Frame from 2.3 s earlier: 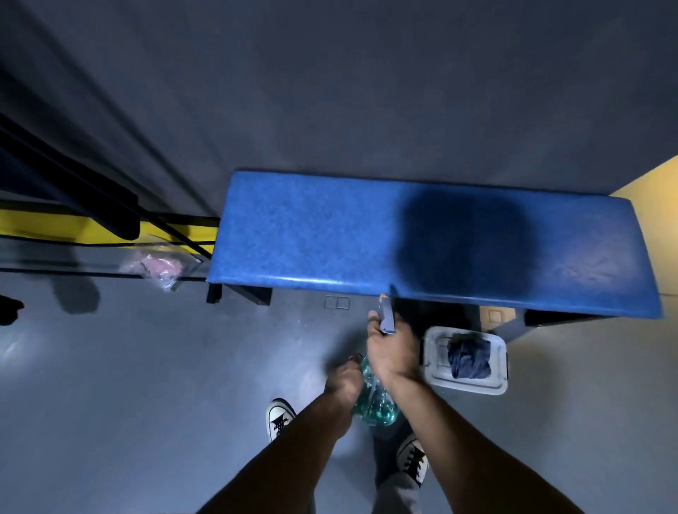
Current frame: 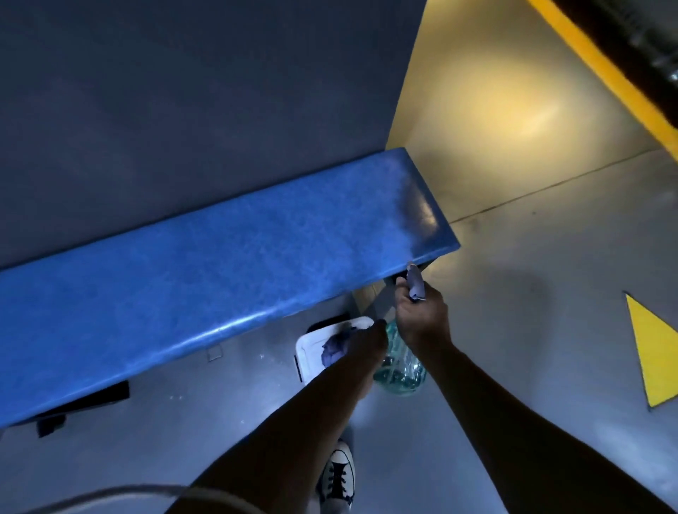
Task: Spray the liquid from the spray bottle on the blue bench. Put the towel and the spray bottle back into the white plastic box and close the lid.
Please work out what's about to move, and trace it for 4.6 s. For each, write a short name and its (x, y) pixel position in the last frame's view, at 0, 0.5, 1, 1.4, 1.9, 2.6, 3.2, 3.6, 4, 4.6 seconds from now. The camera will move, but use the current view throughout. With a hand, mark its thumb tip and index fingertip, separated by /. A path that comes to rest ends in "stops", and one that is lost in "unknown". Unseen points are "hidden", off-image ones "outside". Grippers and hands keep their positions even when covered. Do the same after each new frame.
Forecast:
green spray bottle: (402, 355) (420, 337) (440, 322) (429, 333) (404, 344) (399, 346) (406, 346) stops
dark blue towel: (336, 348) (336, 348) (336, 348) (336, 348) (348, 345) (349, 374) (350, 413) (346, 420) stops
white plastic box lid: (326, 350) (326, 350) (326, 350) (326, 350) (326, 350) (326, 350) (342, 353) (342, 353) (343, 364) (406, 406)
right hand: (401, 282)/(397, 292) (429, 258)/(423, 282) (459, 257)/(458, 277) (439, 323)/(441, 328) (407, 345)/(410, 344) (398, 343)/(398, 337) (378, 356)/(379, 350) (375, 350)/(379, 345) (383, 358)/(381, 355) (444, 400)/(442, 400)

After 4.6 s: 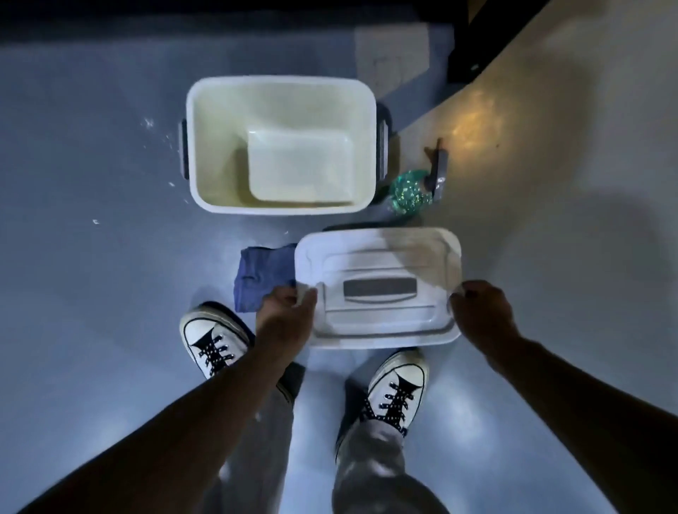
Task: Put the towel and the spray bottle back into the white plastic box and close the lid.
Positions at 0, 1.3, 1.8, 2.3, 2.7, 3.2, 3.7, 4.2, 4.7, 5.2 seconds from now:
green spray bottle: (417, 189) (423, 179) (357, 126) (291, 132) (287, 163) (304, 165) (304, 165) (304, 165) hidden hidden
dark blue towel: (265, 276) (291, 276) (252, 166) (261, 168) (261, 172) (261, 172) (261, 172) (261, 172) hidden hidden
white plastic box lid: (379, 287) (388, 270) (388, 270) (388, 270) (388, 270) (388, 270) (389, 268) (366, 278) (296, 172) (284, 148)
left hand: (311, 287)/(307, 311) (291, 283)/(292, 252) (242, 123)/(209, 102) (227, 168)/(233, 163) (228, 192)/(235, 187) (273, 224)/(277, 225) (326, 270)/(328, 260) (280, 276)/(273, 272) (192, 172)/(184, 166) (191, 155)/(192, 138)
right hand: (455, 300)/(451, 298) (397, 202)/(434, 173) (333, 162)/(376, 102) (298, 169)/(311, 104) (306, 192)/(305, 137) (396, 195)/(397, 196) (440, 271)/(452, 271) (441, 269)/(458, 267) (382, 163)/(404, 158) (361, 149)/(378, 141)

